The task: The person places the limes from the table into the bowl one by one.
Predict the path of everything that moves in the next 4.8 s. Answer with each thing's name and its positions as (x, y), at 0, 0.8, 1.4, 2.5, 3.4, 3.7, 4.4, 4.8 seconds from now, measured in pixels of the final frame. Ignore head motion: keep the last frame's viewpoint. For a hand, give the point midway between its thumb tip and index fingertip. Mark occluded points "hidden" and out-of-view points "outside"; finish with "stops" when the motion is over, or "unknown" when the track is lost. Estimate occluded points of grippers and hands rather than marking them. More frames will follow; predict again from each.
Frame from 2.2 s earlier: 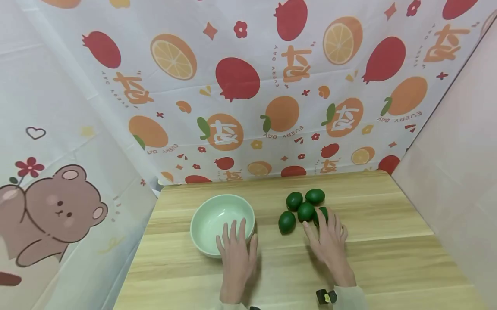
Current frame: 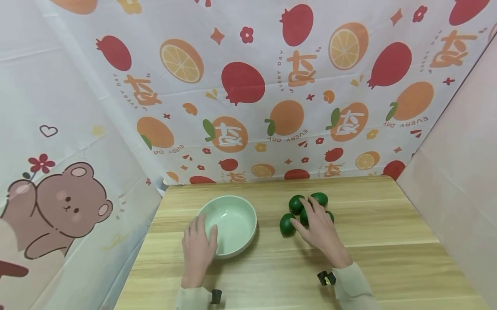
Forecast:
green lime: (287, 225) (287, 225) (287, 225) (287, 225) (288, 225) (287, 224) (287, 216) (289, 207)
left hand: (196, 221) (186, 222) (181, 224) stops
right hand: (283, 210) (279, 214) (275, 218) (270, 226) (270, 224) (269, 224) (270, 216) (271, 208)

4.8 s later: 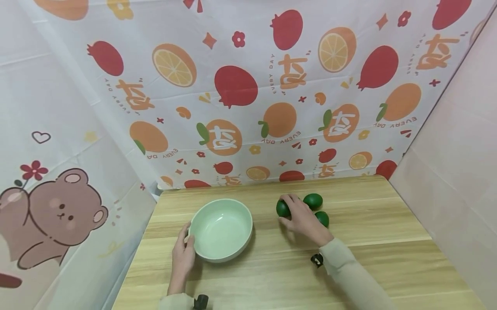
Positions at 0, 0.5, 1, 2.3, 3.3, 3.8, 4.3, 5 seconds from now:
green lime: (283, 208) (284, 200) (281, 195) (263, 185) (234, 202) (225, 218) (224, 227) (226, 231)
right hand: (266, 210) (266, 200) (264, 195) (244, 187) (215, 206) (205, 220) (205, 230) (207, 235)

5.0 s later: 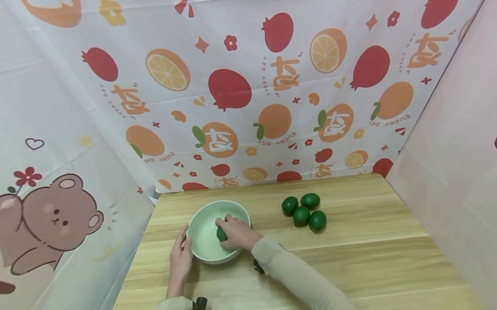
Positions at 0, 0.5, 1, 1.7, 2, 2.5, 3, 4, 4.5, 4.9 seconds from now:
right hand: (204, 237) (204, 237) (203, 231) (209, 209) (224, 196) (262, 186) (293, 188) (303, 216) (301, 220) (302, 221)

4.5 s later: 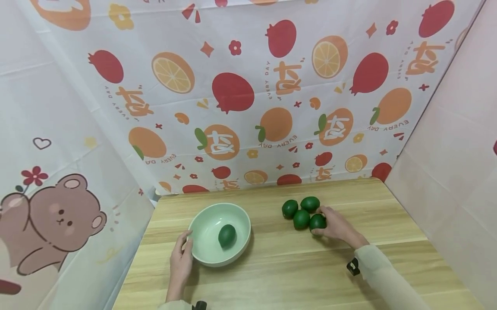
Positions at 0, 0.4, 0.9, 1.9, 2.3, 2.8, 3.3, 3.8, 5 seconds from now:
green lime: (318, 223) (318, 223) (320, 221) (327, 198) (323, 188) (315, 181) (301, 177) (290, 180) (254, 190)
right hand: (302, 223) (302, 223) (304, 222) (312, 198) (308, 186) (299, 181) (285, 179) (273, 181) (237, 192)

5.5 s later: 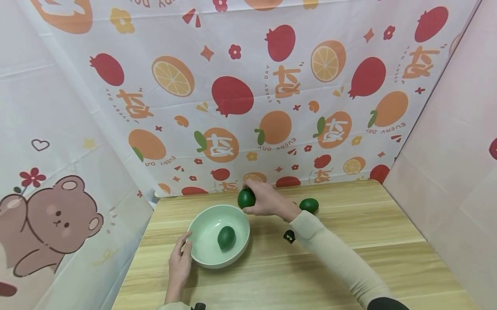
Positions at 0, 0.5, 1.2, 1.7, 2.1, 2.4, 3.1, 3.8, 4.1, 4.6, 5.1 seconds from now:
green lime: (246, 199) (241, 207) (237, 218) (236, 223) (236, 225) (235, 227) (235, 230) (236, 231) (236, 233) (235, 237) (232, 238)
right hand: (229, 200) (223, 209) (220, 221) (219, 225) (218, 228) (218, 230) (218, 233) stops

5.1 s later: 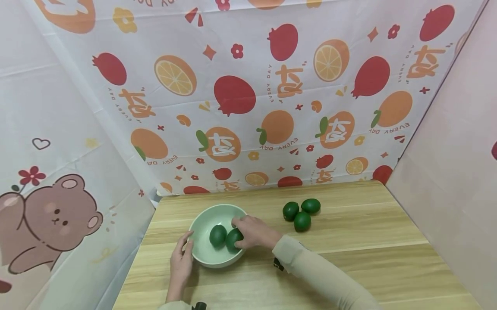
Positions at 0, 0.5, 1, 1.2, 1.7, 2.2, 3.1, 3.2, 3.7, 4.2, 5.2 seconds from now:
right hand: (221, 238) (221, 239) (220, 232) (219, 227) (223, 213) (234, 201) (264, 189) (267, 189) (278, 194) (282, 202) (286, 215)

